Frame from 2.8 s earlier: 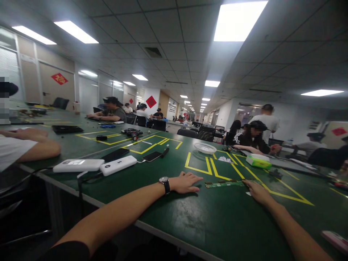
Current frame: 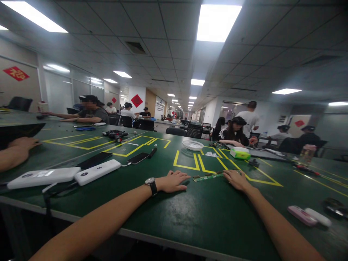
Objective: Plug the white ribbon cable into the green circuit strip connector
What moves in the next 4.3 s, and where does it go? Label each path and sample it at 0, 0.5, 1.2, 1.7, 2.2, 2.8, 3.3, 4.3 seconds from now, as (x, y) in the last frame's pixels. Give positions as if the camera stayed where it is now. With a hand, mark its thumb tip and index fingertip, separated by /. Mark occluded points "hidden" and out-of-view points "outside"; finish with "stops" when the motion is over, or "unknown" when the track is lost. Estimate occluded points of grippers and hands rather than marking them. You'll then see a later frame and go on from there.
green circuit strip: (209, 177) (201, 183) (186, 193) (187, 191) (209, 173) (212, 173) (213, 173) (219, 173)
white ribbon cable: hidden (241, 186) (241, 186) (241, 186) (241, 188) (240, 190) (250, 201) (252, 202)
left hand: (187, 189)/(192, 178) (188, 183)/(191, 175) (189, 190)/(193, 178) (188, 186)/(192, 175) (188, 179)/(191, 171) (188, 186)/(193, 177) (188, 188)/(194, 183) (189, 190)/(192, 182)
right hand: (224, 174)/(222, 173) (211, 180)/(207, 174) (193, 191)/(186, 180) (197, 184)/(190, 178) (226, 174)/(228, 171) (233, 181)/(234, 180) (233, 179)/(237, 181) (199, 178)/(195, 167)

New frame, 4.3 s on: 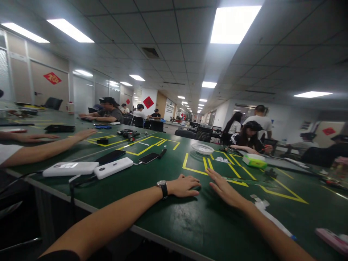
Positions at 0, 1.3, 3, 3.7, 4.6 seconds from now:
green circuit strip: (230, 181) (230, 181) (185, 196) (200, 205) (202, 205)
white ribbon cable: (270, 217) (270, 217) hidden (218, 199) (213, 200)
left hand: (200, 195)/(203, 187) (199, 200)/(203, 194) (191, 183)/(192, 181) (199, 195)/(201, 182) (200, 195)/(201, 185)
right hand: (211, 184)/(206, 171) (200, 198)/(192, 182) unknown

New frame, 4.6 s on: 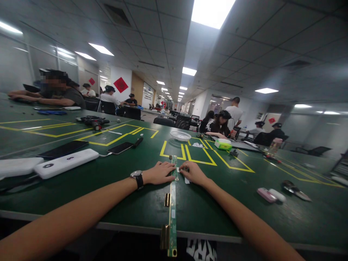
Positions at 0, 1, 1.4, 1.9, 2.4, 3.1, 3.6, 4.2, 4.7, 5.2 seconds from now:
green circuit strip: (173, 188) (176, 187) (207, 164) (208, 163) stops
white ribbon cable: (187, 181) (189, 181) (222, 171) hidden hidden (231, 177) stops
left hand: (176, 178)/(178, 169) (174, 168)/(175, 155) (173, 168)/(176, 158) (174, 171)/(177, 164) (174, 172)/(178, 165) (179, 189)/(188, 184) (174, 192)/(185, 189) (175, 193)/(189, 182) (175, 194)/(189, 186) (174, 194)/(189, 185)
right hand: (181, 171)/(179, 171) (184, 172)/(175, 172) (221, 166)/(219, 165) (216, 164)/(219, 163) (221, 165)/(219, 163) (181, 169)/(172, 162) (162, 191)/(155, 174) stops

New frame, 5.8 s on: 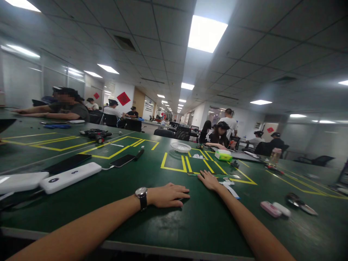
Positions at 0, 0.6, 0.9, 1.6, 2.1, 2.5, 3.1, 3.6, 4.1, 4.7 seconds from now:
green circuit strip: (196, 178) (187, 180) (163, 195) (163, 197) (164, 197) (164, 198) (164, 198) (164, 199) (191, 175) (206, 174)
white ribbon cable: (231, 190) (231, 190) (231, 190) (218, 183) (177, 188) (177, 189) (179, 191) (181, 195) (209, 183) (222, 186)
left hand: (183, 206)/(192, 198) (179, 178)/(183, 177) (169, 183)/(172, 176) (165, 177)/(166, 175) (168, 179)/(170, 176) (167, 179)/(170, 176) (167, 180)/(172, 177) (171, 185)/(175, 178) (173, 179)/(175, 170) (176, 188)/(182, 181)

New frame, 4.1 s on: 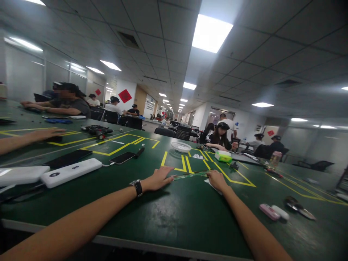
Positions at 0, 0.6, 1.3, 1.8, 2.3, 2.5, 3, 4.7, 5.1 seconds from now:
green circuit strip: (191, 175) (206, 174) (206, 174) (206, 174) (206, 174) (206, 174) (207, 173) (169, 193) (170, 194)
white ribbon cable: (209, 183) (222, 187) (222, 187) (222, 187) (222, 187) (222, 187) (222, 187) (220, 188) (182, 188)
left hand: (173, 177)/(175, 169) (176, 187)/(182, 180) (182, 213)/(186, 209) (181, 213)/(185, 210) (180, 212)/(186, 209) (179, 213)/(186, 209) (184, 213)/(195, 203) (170, 181)/(173, 179) (172, 184)/(174, 179)
right hand: (205, 174)/(203, 173) (216, 168)/(214, 167) (167, 197)/(158, 187) (167, 196)/(158, 188) (167, 196)/(159, 187) (168, 196)/(159, 187) (188, 176)/(187, 169) (205, 174)/(205, 171) (182, 184)/(177, 181)

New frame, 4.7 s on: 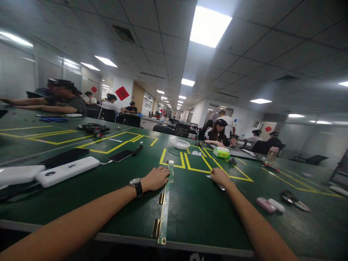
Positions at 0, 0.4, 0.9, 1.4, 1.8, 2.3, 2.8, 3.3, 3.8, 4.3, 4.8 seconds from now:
green circuit strip: (167, 190) (169, 191) (169, 192) (168, 193) (170, 193) (176, 186) (200, 172) (199, 172) (203, 172) stops
white ribbon cable: (219, 184) (181, 185) (181, 185) (183, 185) (184, 186) (190, 184) (221, 185) (221, 186) (224, 185) stops
left hand: (169, 179)/(172, 176) (171, 181)/(173, 177) (173, 183)/(174, 177) (171, 183)/(175, 177) (173, 179)/(176, 177) (174, 173)/(177, 170) (174, 179)/(177, 174) (176, 183)/(179, 177) (176, 184)/(180, 179) (170, 204)/(179, 205) (169, 204)/(177, 204)
right hand: (204, 171)/(204, 168) (181, 181)/(176, 179) (181, 181)/(175, 178) (181, 181)/(174, 179) (182, 179)/(175, 178) (186, 176)/(180, 175) (217, 172)/(216, 175) (214, 172)/(213, 174) (215, 164)/(214, 162) (162, 207)/(154, 186) (164, 205)/(157, 185)

